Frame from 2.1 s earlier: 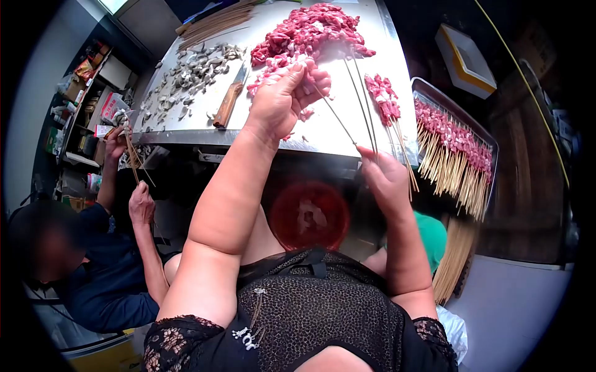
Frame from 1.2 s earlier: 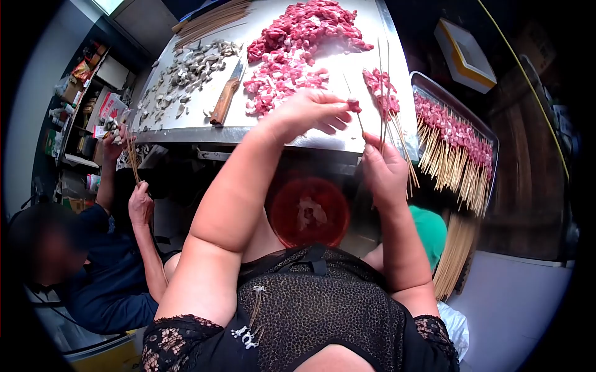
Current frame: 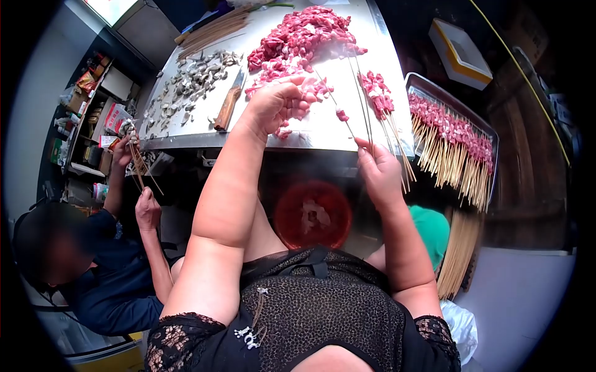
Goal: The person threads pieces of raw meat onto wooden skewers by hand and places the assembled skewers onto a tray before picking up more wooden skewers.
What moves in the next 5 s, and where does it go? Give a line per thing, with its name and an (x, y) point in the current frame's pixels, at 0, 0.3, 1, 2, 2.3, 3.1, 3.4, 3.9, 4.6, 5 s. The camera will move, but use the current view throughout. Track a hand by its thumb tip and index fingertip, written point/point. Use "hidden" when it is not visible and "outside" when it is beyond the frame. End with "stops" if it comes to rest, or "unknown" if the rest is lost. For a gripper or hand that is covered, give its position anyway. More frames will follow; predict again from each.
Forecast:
wooden skewer: (339, 111) (346, 106) (329, 118) (323, 117) (320, 116) (344, 95) (353, 96) (358, 101) (346, 110) (340, 110)
wooden skewer: (360, 102) (370, 96) (351, 105) (340, 102) (342, 101) (376, 86) (386, 89) (390, 92) (373, 102) (368, 102)
wooden skewer: (366, 100) (376, 94) (357, 103) (346, 100) (348, 98) (382, 84) (392, 88) (396, 90) (379, 100) (373, 100)
small red meat piece: (342, 115) (349, 111) (333, 123) (328, 124) (324, 121) (346, 102) (357, 105) (360, 108) (349, 116) (344, 116)
pale fatty meat piece: hidden hidden (280, 71) (291, 71) (293, 75) (339, 84) (351, 87) (355, 91) (341, 100) (335, 100)
left hand: (299, 90)/(308, 80) (301, 97)/(311, 76) (274, 62)/(285, 72) (285, 72)/(299, 73) (290, 72)/(310, 74) (326, 93)/(329, 87) (283, 78)/(283, 75) (324, 84)/(316, 84) (303, 72)/(308, 72) (295, 75)/(296, 67)
right hand: (360, 151)/(357, 143) (367, 151)/(363, 141) (354, 158)/(350, 150) (353, 154)/(349, 145) (344, 156)/(341, 147) (359, 141)/(355, 130) (368, 145)/(364, 134) (372, 150)/(367, 138) (366, 154)/(361, 144) (362, 153)/(357, 143)

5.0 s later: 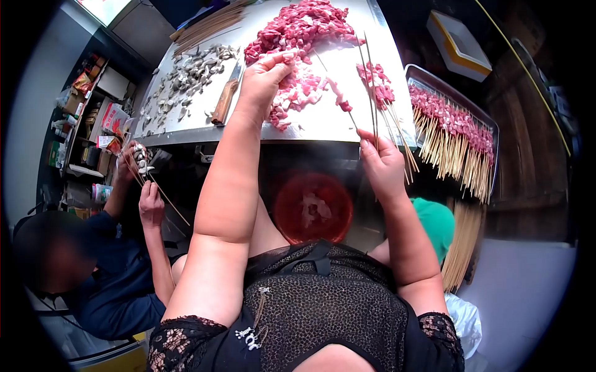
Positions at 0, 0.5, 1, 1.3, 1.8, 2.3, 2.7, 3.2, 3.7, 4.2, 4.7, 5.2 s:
wooden skewer: (340, 100) (335, 101) (323, 107) (323, 107) (325, 109) (325, 107) (329, 106) (328, 110) (335, 103) (329, 109) (321, 107) (313, 106)
wooden skewer: (369, 91) (362, 92) (346, 93) (343, 94) (341, 95) (345, 94) (356, 91) (349, 95) (361, 92) (348, 96) (345, 93) (323, 94)
wooden skewer: (373, 89) (368, 90) (352, 91) (349, 92) (347, 94) (352, 92) (362, 89) (355, 93) (366, 90) (353, 93) (351, 90) (326, 94)
small red meat piece: (345, 106) (339, 109) (330, 115) (330, 115) (332, 116) (329, 112) (334, 112) (333, 116) (341, 108) (334, 115) (325, 113) hidden
pale fatty meat piece: (335, 90) (330, 93) (318, 100) (318, 100) (321, 103) (320, 100) (325, 100) (324, 104) (331, 96) (323, 102) (318, 101) hidden
pink meat piece: (288, 58) (284, 56) (286, 57) (291, 59) (293, 62) (292, 56) (293, 61) (293, 63) (299, 65) (298, 64) (306, 81) hidden
left hand: (293, 65)/(295, 57) (283, 59)/(289, 60) (277, 56)/(288, 56) (284, 57)/(293, 58) (287, 62)/(297, 64) (294, 58)/(303, 59) (300, 66)/(313, 66) (290, 62)/(302, 65) (288, 58)/(309, 69) (292, 62)/(304, 62) (297, 66)/(309, 65) (292, 65)/(307, 70)
right hand: (363, 143)/(358, 133) (360, 145)/(355, 135) (352, 148)/(348, 139) (355, 148)/(351, 138) (358, 145)/(355, 135) (352, 145)/(349, 135) (355, 146)/(351, 136) (356, 149)/(352, 141) (365, 141)/(362, 131) (359, 145)/(356, 136) (347, 148)/(340, 141) (338, 143)/(334, 132)

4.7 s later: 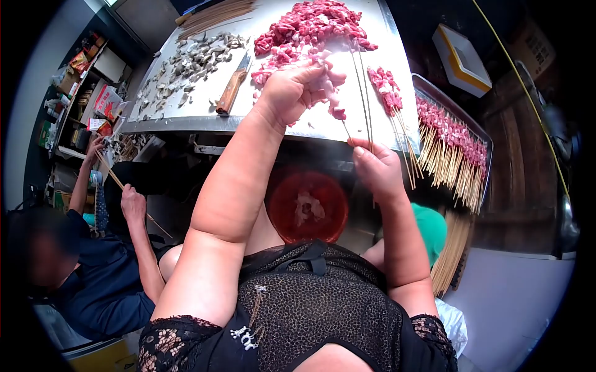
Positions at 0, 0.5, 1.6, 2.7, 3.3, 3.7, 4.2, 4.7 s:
wooden skewer: (335, 107) (328, 105) (372, 90) (342, 104) (333, 112) (337, 121) (351, 126) (341, 124)
wooden skewer: (360, 96) (339, 94) (393, 67) (373, 90) (367, 101) (373, 121) (391, 122) (380, 119)
wooden skewer: (367, 94) (341, 94) (400, 65) (378, 88) (370, 98) (376, 121) (394, 123) (384, 119)
small red meat piece: (339, 113) hidden (379, 102) (348, 116) (339, 125) (344, 138) (361, 143) (348, 141)
pale fatty meat piece: (332, 100) hidden hidden (341, 103) (333, 112) (337, 122) (353, 131) (342, 126)
pink meat piece: (325, 79) hidden hidden (334, 93) (327, 101) (331, 108) (349, 121) (336, 115)
left hand: (318, 63)/(330, 64) (312, 62)/(325, 68) (330, 74)/(343, 79) (316, 63)/(330, 64) (312, 59)/(320, 55) (313, 58)/(321, 54) (312, 62)/(323, 62) (309, 64)/(320, 63)
right hand: (358, 150)/(350, 142) (349, 144)/(346, 133) (387, 135)/(385, 118) (363, 161)/(360, 148) (356, 169)/(350, 155) (361, 181)/(351, 166) (377, 182)/(373, 168) (364, 178)/(359, 165)

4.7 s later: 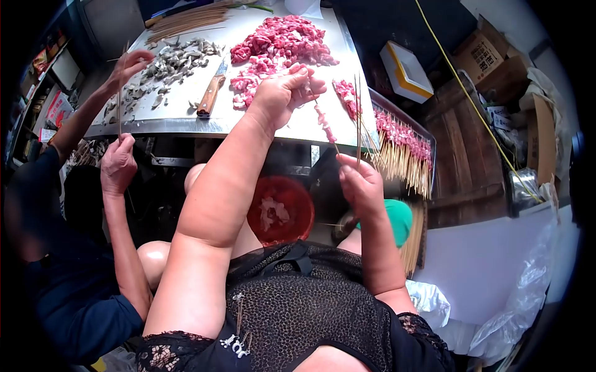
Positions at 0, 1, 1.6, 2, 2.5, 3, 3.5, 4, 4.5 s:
wooden skewer: (324, 124) (324, 125) (327, 125) (330, 127) (325, 124) (324, 116) (320, 122) (357, 113) (357, 113)
wooden skewer: (357, 119) (356, 119) (357, 119) (360, 120) (356, 118) (356, 108) (345, 110) (347, 101) (348, 94)
wooden skewer: (360, 119) (360, 119) (360, 118) (362, 118) (359, 117) (359, 107) (347, 109) (349, 101) (351, 93)
small red meat piece: (331, 138) (331, 139) (334, 138) (337, 140) (332, 138) (330, 126) (323, 125) hidden hidden
pink meat chunk: (306, 75) (305, 78) (302, 75) (307, 77) (311, 83) (315, 90) hidden hidden hidden
left hand: (304, 72)/(311, 73) (296, 69)/(307, 65) (293, 60)/(305, 63) (295, 63)/(308, 66) (304, 73)/(316, 72) (313, 74)/(324, 79) (313, 78)/(324, 86) (269, 53)/(272, 52) (308, 79)/(308, 76)
right hand: (346, 166)/(340, 157) (344, 170)/(339, 158) (348, 170)/(343, 159) (351, 170)/(347, 159) (346, 168)/(341, 158) (342, 158)/(337, 148) (335, 157)/(328, 147) (382, 117)/(379, 113) (353, 126)/(341, 130)

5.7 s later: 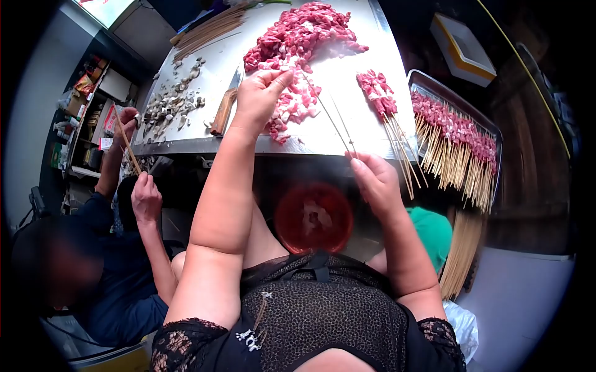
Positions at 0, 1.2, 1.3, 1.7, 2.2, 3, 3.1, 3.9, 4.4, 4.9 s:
wooden skewer: (329, 117) (309, 115) (309, 115) (314, 115) (319, 118) (322, 115) (323, 115) (326, 111) (324, 112) (324, 116)
wooden skewer: (340, 116) (346, 103) (343, 103) (346, 102) (349, 103) (358, 102) (359, 102) (360, 100) (359, 101) (357, 104)
red meat piece: (283, 72) (264, 71) (264, 71) (273, 74) (284, 79) (300, 85) (299, 86) (317, 96) (315, 101) (313, 104)
left hand: (289, 74)/(290, 77) (271, 73)/(275, 68) (271, 73)/(275, 68) (282, 77)/(284, 72) (281, 75)/(292, 75) (287, 73)/(300, 69) (284, 73)/(297, 70) (306, 89)/(319, 83) (298, 84)/(310, 76) (283, 76)/(296, 71)
right hand: (356, 162)/(348, 161) (347, 162)/(343, 152) (348, 160)/(345, 151) (351, 157)/(348, 148) (354, 160)/(350, 151) unknown

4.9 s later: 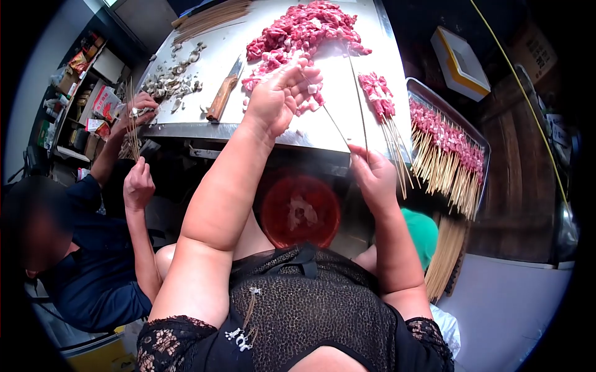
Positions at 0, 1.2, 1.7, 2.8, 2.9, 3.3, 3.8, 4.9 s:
wooden skewer: (327, 111) (348, 112) (358, 111) (337, 109) (333, 110) (325, 114) (330, 113) (342, 113)
wooden skewer: (360, 102) (378, 101) (389, 111) (369, 103) (365, 102) (357, 105) (359, 103) (378, 105)
red meat piece: (318, 98) (348, 115) (360, 121) (345, 129) (342, 131) (336, 133) (340, 132) (350, 133)
left hand: (292, 67)/(304, 63) (342, 101)/(353, 103) (322, 79)/(323, 75) (303, 61)/(302, 59) (301, 61)/(296, 52) (296, 58)/(292, 51) (301, 62)/(297, 55) (287, 62)/(301, 60)
right hand: (355, 157)/(351, 148) (358, 149)/(353, 138) (368, 148)/(363, 138) (357, 155)/(351, 144) (353, 156)/(348, 146) (349, 158)/(345, 148) (353, 158)/(350, 147) (362, 159)/(357, 148)

